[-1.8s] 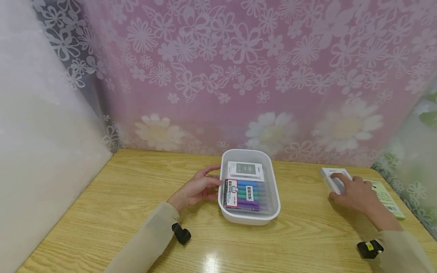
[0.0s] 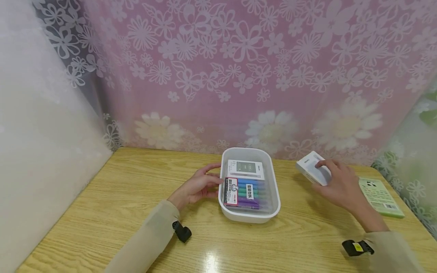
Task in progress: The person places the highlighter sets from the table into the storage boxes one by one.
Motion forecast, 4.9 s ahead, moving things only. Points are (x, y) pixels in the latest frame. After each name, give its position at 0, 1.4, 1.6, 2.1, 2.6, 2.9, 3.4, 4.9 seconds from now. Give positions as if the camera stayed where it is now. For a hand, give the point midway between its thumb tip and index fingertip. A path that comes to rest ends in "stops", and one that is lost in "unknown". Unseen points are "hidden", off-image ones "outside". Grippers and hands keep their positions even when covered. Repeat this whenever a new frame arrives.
white box with red sticker: (316, 170) (281, 155) (275, 156) (262, 157) (251, 158) (247, 161) (245, 166) (248, 167)
right hand: (319, 176) (287, 162) (282, 164) (270, 164) (259, 165) (256, 168) (254, 173) (265, 167)

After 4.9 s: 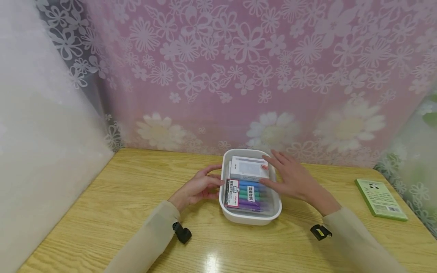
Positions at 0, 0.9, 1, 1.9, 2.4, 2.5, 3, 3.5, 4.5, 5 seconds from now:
green box with panda picture: (381, 199) (381, 199) (381, 199) (381, 199) (381, 199) (381, 199) (381, 199) (373, 193) (366, 196) (360, 194)
right hand: (266, 168) (291, 173) (293, 173) (322, 177) (339, 181) (342, 183) (361, 189) (371, 195) (367, 198) (359, 195)

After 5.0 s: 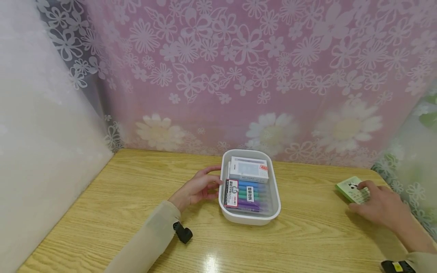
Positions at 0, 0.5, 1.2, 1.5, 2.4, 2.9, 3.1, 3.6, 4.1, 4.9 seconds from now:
green box with panda picture: (357, 193) (344, 186) (328, 181) (317, 179) (290, 178) (277, 176) (272, 177) (257, 182) (248, 188) (244, 190)
right hand: (357, 195) (345, 190) (329, 187) (320, 186) (299, 185) (285, 185) (280, 186) (265, 192) (257, 197) (253, 198)

